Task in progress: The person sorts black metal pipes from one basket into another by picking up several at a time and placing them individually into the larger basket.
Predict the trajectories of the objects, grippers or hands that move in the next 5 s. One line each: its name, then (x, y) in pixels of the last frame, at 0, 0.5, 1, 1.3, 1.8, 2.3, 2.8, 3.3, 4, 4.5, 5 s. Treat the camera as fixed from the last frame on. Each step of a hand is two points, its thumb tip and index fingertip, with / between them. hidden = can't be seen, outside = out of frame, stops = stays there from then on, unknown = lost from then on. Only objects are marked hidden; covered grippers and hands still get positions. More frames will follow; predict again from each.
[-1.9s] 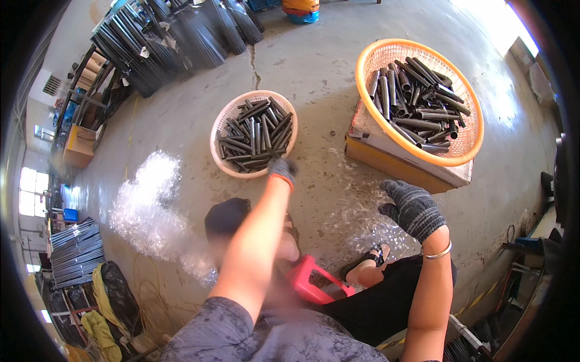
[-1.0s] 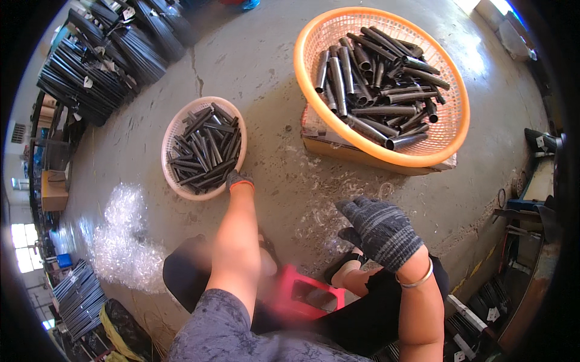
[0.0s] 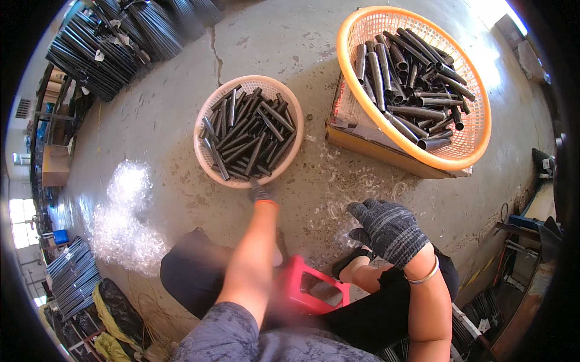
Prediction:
small pink basket of black pipes: (248, 132) (224, 129) (241, 127) stops
black tapered pipe: hidden hidden hidden hidden hidden (321, 178) (289, 259) (263, 295) (255, 318) (261, 312) (266, 307)
black tapered pipe: hidden hidden hidden hidden hidden (332, 185) (294, 270) (277, 305) (267, 330) (271, 325) (273, 322)
left hand: (254, 183)/(254, 185) (221, 175)/(224, 177) (264, 75)/(243, 59) (390, 73)/(395, 69) (383, 67)/(394, 59) (325, 197)/(335, 166) (306, 275)/(304, 224) (281, 305)/(293, 272) (274, 332)/(285, 304) (278, 326)/(291, 296) (284, 323)/(295, 291)
right hand: (358, 233)/(358, 212) (360, 234)/(359, 212) (355, 234)/(358, 216) (368, 226)/(365, 216) (375, 215)/(370, 207) (349, 237)/(384, 143) (358, 204)/(350, 189) (437, 185)/(466, 158) (298, 299)/(295, 290) (291, 292)/(288, 283) (281, 301)/(284, 272)

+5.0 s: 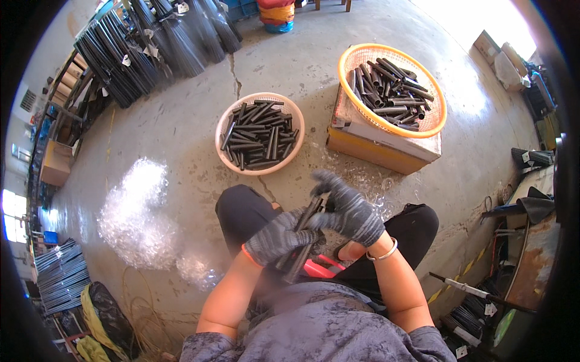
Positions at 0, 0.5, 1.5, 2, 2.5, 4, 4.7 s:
black tapered pipe: (300, 228) (308, 235) (294, 253) (277, 224) (155, 202) (168, 198) (319, 223)
black tapered pipe: (305, 244) (310, 250) (302, 252) (301, 222) (148, 183) (172, 172) (339, 204)
left hand: (316, 237)/(321, 215) (321, 246)/(328, 230) (320, 233)/(328, 212) (315, 246)/(313, 215) (130, 189)/(138, 172) (158, 176)/(158, 166) (336, 239)/(339, 207)
right hand: (317, 206)/(317, 185) (330, 197)/(327, 193) (332, 227)/(312, 212) (313, 256)/(299, 239) (415, 200)/(413, 189) (416, 185)/(417, 172) (314, 236)/(301, 223)

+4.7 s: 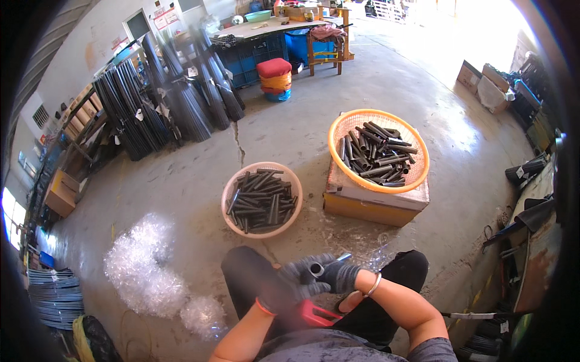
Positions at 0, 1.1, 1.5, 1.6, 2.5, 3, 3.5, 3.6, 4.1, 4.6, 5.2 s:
black tapered pipe: (313, 273) (280, 273) (304, 276) (301, 270) (272, 195) (251, 194) (266, 199) (269, 199) (307, 242) (249, 240) (226, 236)
black tapered pipe: (337, 262) (316, 227) (316, 227) (316, 227) (316, 227) (313, 230) (331, 223) (332, 216) (338, 244) (275, 232) (238, 218)
left hand: (328, 285)/(329, 259) (276, 251)/(279, 251) (302, 254)/(302, 258) (292, 248)/(293, 252) (286, 186)/(284, 182) (276, 193)/(270, 187) (280, 191)/(279, 186) (284, 192)/(284, 187) (325, 234)/(328, 223) (255, 211)/(259, 201) (201, 207)/(211, 201)
right hand: (311, 287)/(299, 276) (394, 154)/(385, 124) (496, 108)/(491, 89) (499, 121)/(496, 107) (339, 234)/(339, 234) (313, 232)/(315, 230) (330, 223)/(332, 218) (334, 216)/(335, 211) (338, 242)/(332, 237) (364, 263)/(373, 210) (345, 250)/(342, 246)

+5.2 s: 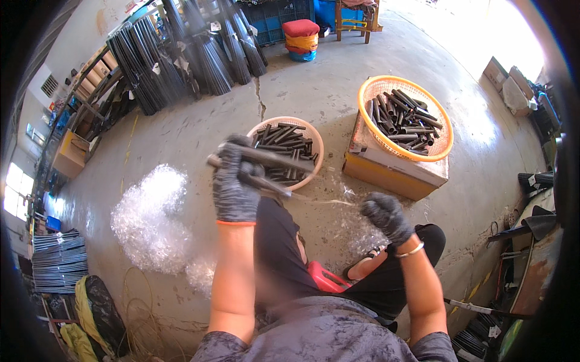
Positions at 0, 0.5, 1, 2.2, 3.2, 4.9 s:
black tapered pipe: (251, 178) (260, 176) (226, 179) (217, 184) (239, 188) (307, 233)
black tapered pipe: (267, 158) (281, 158) (249, 160) (232, 163) (257, 169) (327, 232)
clear plastic film strip: (328, 202) (328, 194) (328, 188) (381, 191) hidden hidden
left hand: (227, 145)/(238, 140) (244, 143)/(254, 138) (199, 149)/(211, 142) (184, 159)/(196, 153) (221, 159)/(229, 153) (319, 211)/(327, 194)
right hand: (367, 209)/(365, 205) (425, 193)/(434, 168) (360, 191)/(361, 186) (445, 207)/(445, 207) (438, 211)/(442, 197) (395, 194)/(388, 178)

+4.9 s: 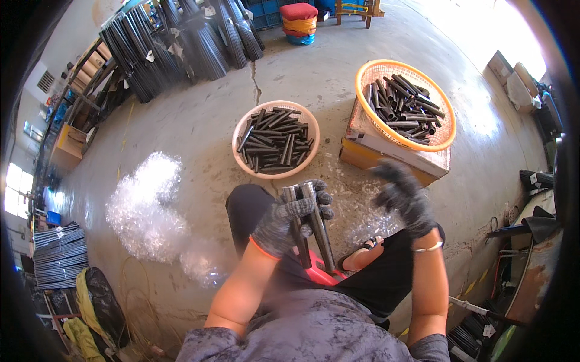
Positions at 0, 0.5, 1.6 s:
black tapered pipe: (298, 226) (272, 228) (295, 224)
black tapered pipe: (319, 226) (296, 235) (317, 238)
left hand: (311, 203)/(322, 184) (279, 214)/(299, 187) (307, 206)/(321, 188)
right hand: (396, 186)/(390, 168) (409, 180)/(413, 178) (406, 180)/(400, 171)

